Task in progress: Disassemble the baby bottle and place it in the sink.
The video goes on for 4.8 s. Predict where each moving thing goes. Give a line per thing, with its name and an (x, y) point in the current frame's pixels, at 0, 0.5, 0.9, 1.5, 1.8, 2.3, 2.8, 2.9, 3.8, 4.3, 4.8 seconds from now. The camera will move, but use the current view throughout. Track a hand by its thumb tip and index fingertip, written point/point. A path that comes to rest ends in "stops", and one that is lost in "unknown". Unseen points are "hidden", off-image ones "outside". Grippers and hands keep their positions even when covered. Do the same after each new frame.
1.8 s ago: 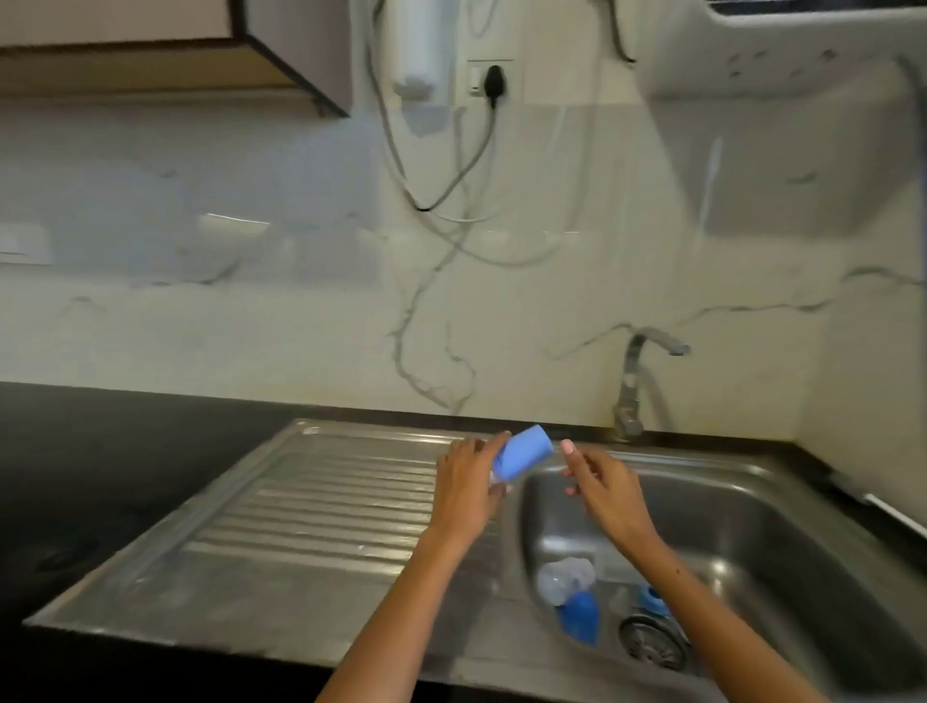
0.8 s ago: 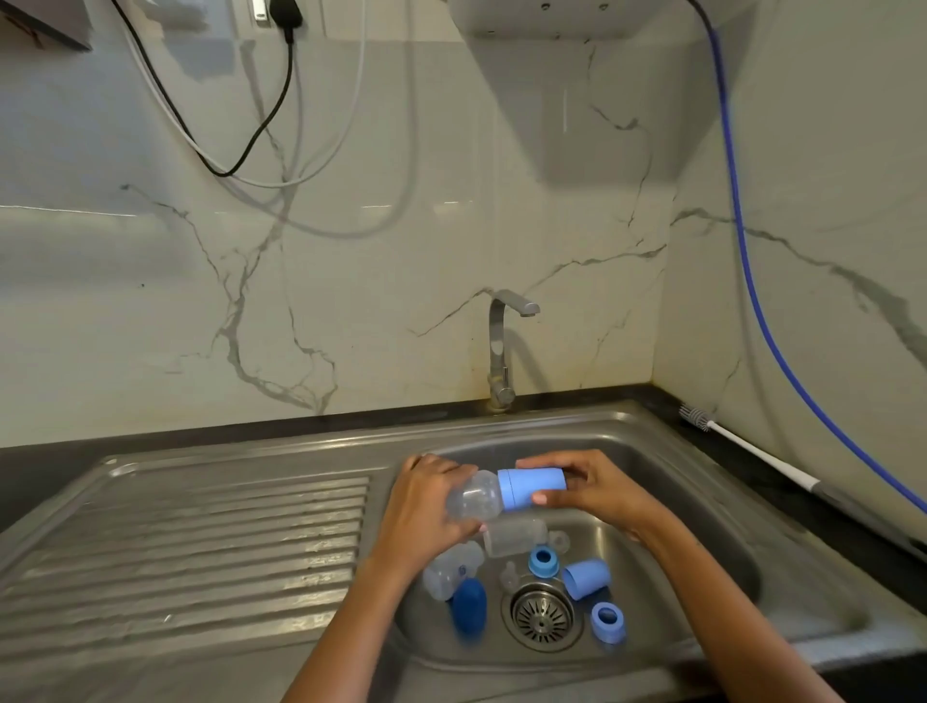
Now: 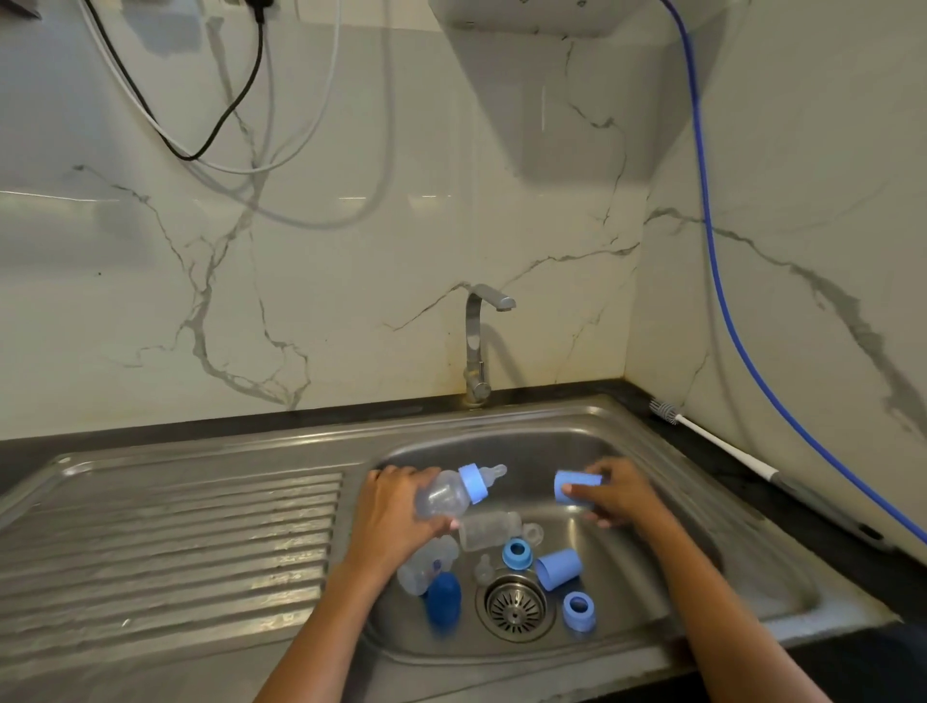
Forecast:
plain clear baby bottle body: (437, 497) (445, 499) (447, 490) (452, 482) (449, 475) (446, 484) (444, 476) (449, 484) (431, 482) (436, 477) (432, 486)
light blue bottle cap: (578, 487) (585, 532) (591, 578) stops
light blue screw ring: (474, 484) (480, 489) (480, 471) (484, 464) (484, 457) (476, 462) (479, 446) (472, 445) (472, 472) (478, 462) (523, 443)
clear silicone nipple: (494, 474) (501, 483) (502, 461) (505, 455) (507, 449) (496, 449) (496, 430) (485, 424) (496, 466) (502, 459) hidden
left hand: (461, 514)/(439, 457) (468, 513)/(446, 457) (473, 504)/(446, 447) (479, 501)/(452, 459) (476, 497)/(453, 441) (474, 506)/(450, 442) (476, 508)/(460, 457) (469, 512)/(462, 472) (457, 502)/(439, 440) (455, 504)/(433, 442) (456, 512)/(425, 456)
right hand: (564, 489)/(579, 478) (587, 568)/(601, 565) (503, 460)/(501, 489) (471, 457)/(473, 470) (477, 458)/(474, 457) (470, 462)/(464, 461) (462, 461)/(467, 439) (464, 463)/(462, 429) (468, 487)/(465, 450) (476, 480)/(470, 444) (524, 424)/(529, 425)

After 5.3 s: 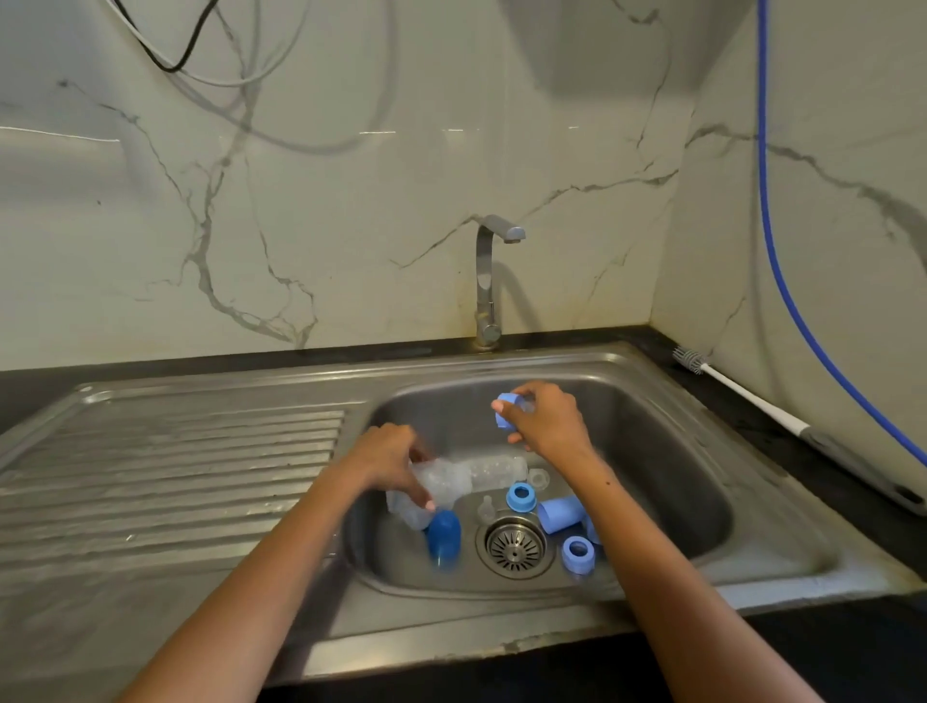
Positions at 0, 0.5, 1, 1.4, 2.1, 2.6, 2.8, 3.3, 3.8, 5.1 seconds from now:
plain clear baby bottle body: (437, 483) (444, 561) stops
light blue screw ring: (507, 410) (506, 427) (480, 436) (444, 431) (442, 413) (442, 410) (442, 409) (432, 408) (442, 412) (529, 452)
clear silicone nipple: hidden hidden hidden hidden (467, 413) hidden hidden hidden (464, 406) (441, 405)
left hand: (435, 509)/(430, 462) (424, 547)/(430, 514) (465, 463)/(451, 421) (454, 446)/(449, 402) (447, 423)/(445, 393) (450, 413)/(448, 390) (451, 412)/(451, 392) (438, 411)/(439, 390) (439, 409)/(450, 399) (438, 407)/(431, 400)
right hand: (494, 398)/(509, 393) (489, 421)/(503, 412) (472, 435)/(474, 416) (447, 442)/(441, 415) (467, 418)/(467, 405) (463, 401)/(468, 397) (461, 401)/(467, 403) (455, 409)/(447, 394) (461, 408)/(466, 392) (530, 462)/(539, 452)

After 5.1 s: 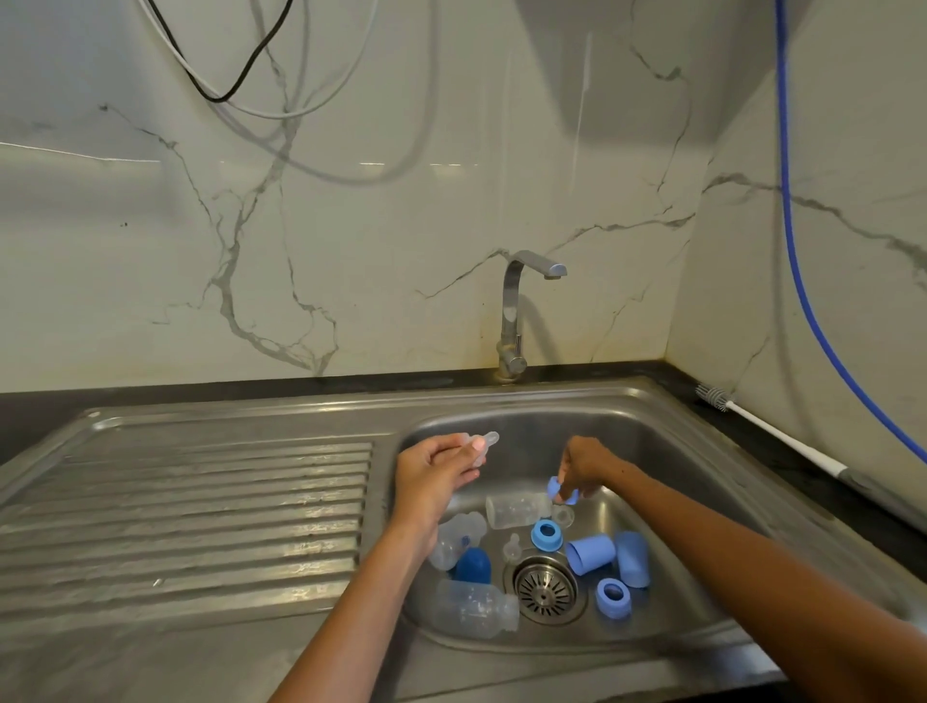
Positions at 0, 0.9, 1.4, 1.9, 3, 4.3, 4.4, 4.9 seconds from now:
light blue screw ring: (562, 490) (606, 514) (606, 514) (606, 514) (606, 514) hidden hidden hidden
clear silicone nipple: (482, 442) (492, 451) (482, 456) (491, 463) (578, 486) hidden hidden hidden
left hand: (481, 444)/(470, 436) (488, 450)/(479, 443) (473, 450)/(468, 444) (482, 444)/(498, 459) (477, 446)/(485, 463) (477, 452)/(478, 469) (476, 456)/(477, 466) (480, 473)/(473, 479)
right hand: (560, 501)/(568, 489) (545, 478)/(550, 478) (488, 459)/(487, 444) (493, 463)/(491, 453) (578, 471)/(588, 468) (533, 473)/(537, 490) (534, 475)/(537, 491) (540, 468)/(545, 484)

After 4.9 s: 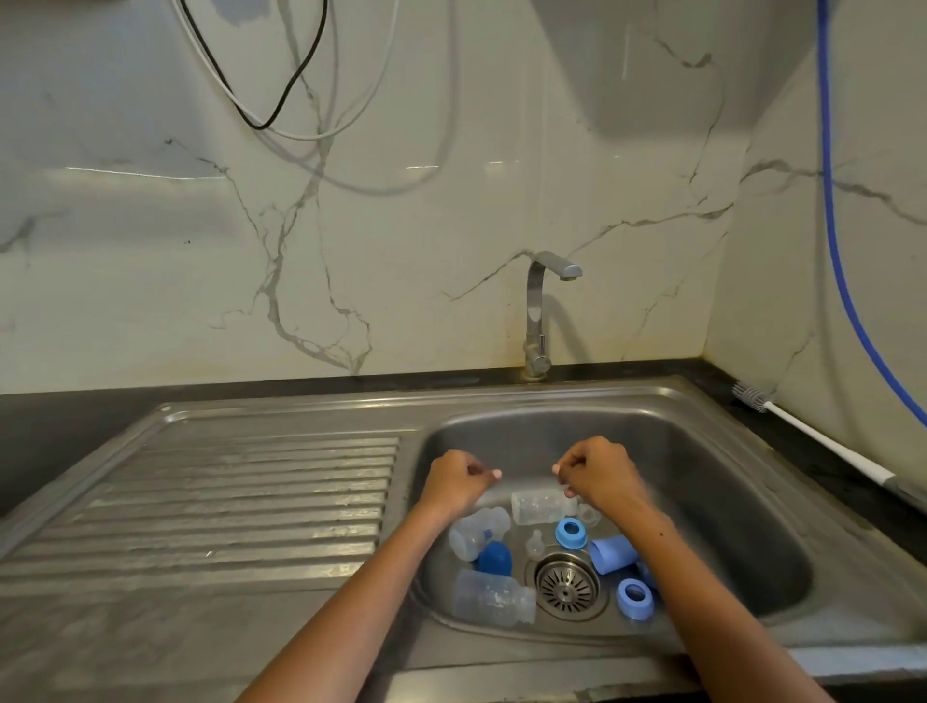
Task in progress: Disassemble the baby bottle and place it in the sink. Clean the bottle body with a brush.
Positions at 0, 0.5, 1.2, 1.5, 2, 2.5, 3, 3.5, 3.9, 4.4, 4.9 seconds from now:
clear bottle body with colorful print: (479, 532) (473, 527) (503, 420) (491, 414) (493, 424) (482, 422) (484, 425) (485, 424) (488, 425) (492, 427) (510, 438)
left hand: (496, 469)/(490, 474) (479, 543)/(464, 507) (496, 432)/(495, 428) (480, 421)/(489, 419) (502, 426)/(491, 430) (491, 420)/(479, 427) (496, 427)/(480, 429) (497, 426)/(479, 426) (499, 425)/(481, 427) (503, 428)/(484, 430) (517, 442)/(508, 441)
right hand: (555, 466)/(560, 481) (550, 471)/(562, 488) (557, 477)/(565, 489) (553, 474)/(558, 487) (529, 447)/(518, 434) (535, 383)/(553, 373) (522, 363)/(536, 354) (527, 362)/(535, 361) (528, 363)/(537, 359) (533, 373)/(539, 357) (605, 466)/(599, 462)

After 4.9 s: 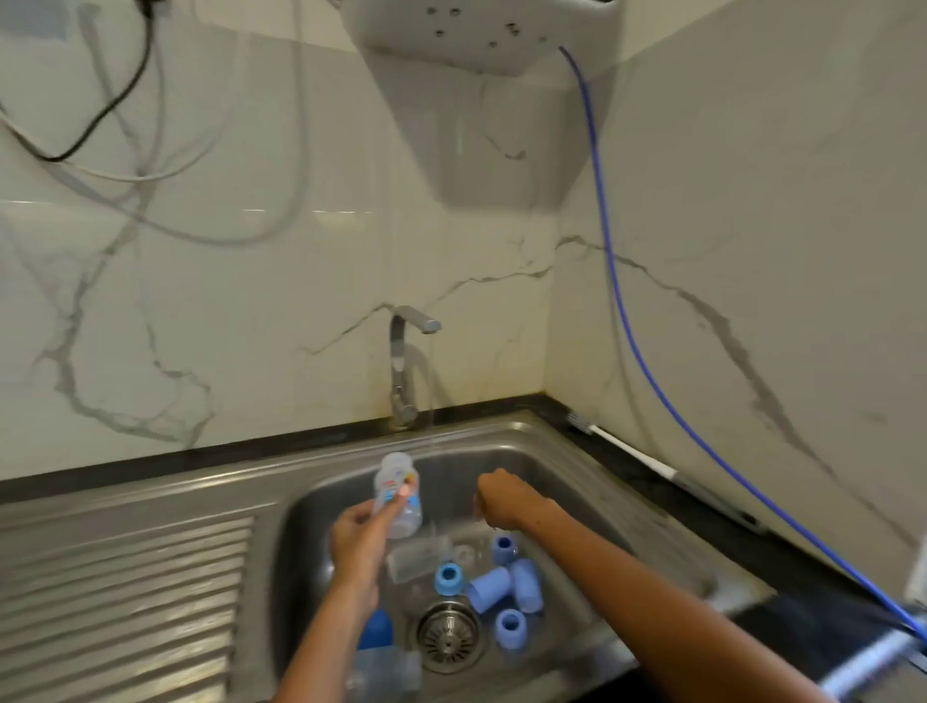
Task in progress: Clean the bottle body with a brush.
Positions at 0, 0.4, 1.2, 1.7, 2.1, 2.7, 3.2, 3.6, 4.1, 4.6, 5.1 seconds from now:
clear bottle body with colorful print: (398, 496) (413, 502) (394, 507) (371, 504) (345, 479) (332, 487) (340, 468) (326, 471) (375, 480) (371, 474) (331, 471)
white and gray bottle brush: (659, 467) (660, 469) (514, 493) (504, 500) (487, 504) (486, 521) (476, 514) (488, 511) (474, 506) (474, 505) (485, 525)
left hand: (406, 498)/(395, 498) (420, 504)/(408, 503) (399, 500)/(396, 509) (379, 495)/(370, 505) (342, 474)/(343, 479) (324, 471)/(334, 474) (320, 455)/(336, 460) (333, 462)/(335, 455) (382, 478)/(379, 481) (376, 478)/(371, 478) (332, 472)/(333, 471)
right hand: (488, 506)/(483, 502) (693, 491)/(698, 480) (533, 486)/(548, 520) (522, 507)/(519, 510) (500, 518)/(480, 496) (498, 530)/(475, 500) (485, 529)/(463, 493) (500, 521)/(475, 494) (482, 517)/(461, 489) (484, 517)/(463, 490) (494, 528)/(469, 508)

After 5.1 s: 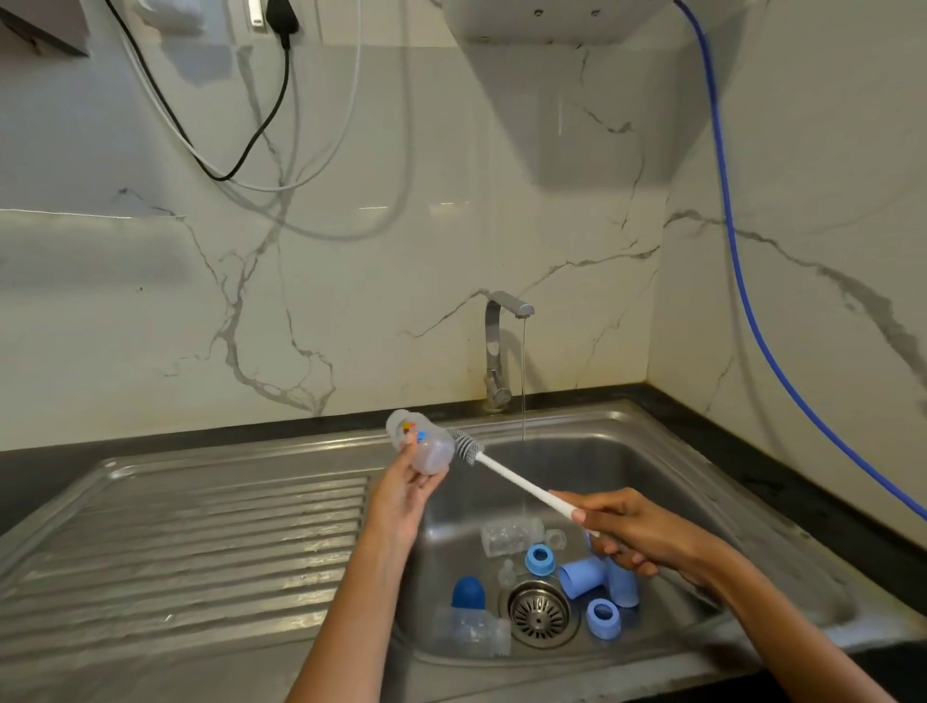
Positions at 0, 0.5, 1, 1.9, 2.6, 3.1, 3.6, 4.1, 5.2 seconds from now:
clear bottle body with colorful print: (420, 442) (432, 458) (419, 457) (437, 462) (433, 452) (421, 453) (419, 449) (422, 457) (407, 458)
white and gray bottle brush: (565, 509) (553, 509) (558, 510) (546, 506) (555, 502) (553, 504) (548, 510) (546, 511) (554, 506)
left hand: (421, 443)/(421, 443) (442, 440)/(447, 443) (419, 447)/(417, 453) (447, 436)/(446, 447) (420, 445)/(427, 446) (416, 442)/(418, 447) (409, 446)/(418, 444) (438, 437)/(433, 442) (384, 442)/(424, 442)
right hand: (570, 508)/(546, 486) (556, 513)/(534, 481) (561, 513)/(539, 483) (550, 512)/(529, 482) (559, 504)/(536, 478) (554, 504)/(531, 477) (549, 511)/(527, 489) (545, 513)/(523, 486) (556, 512)/(530, 482)

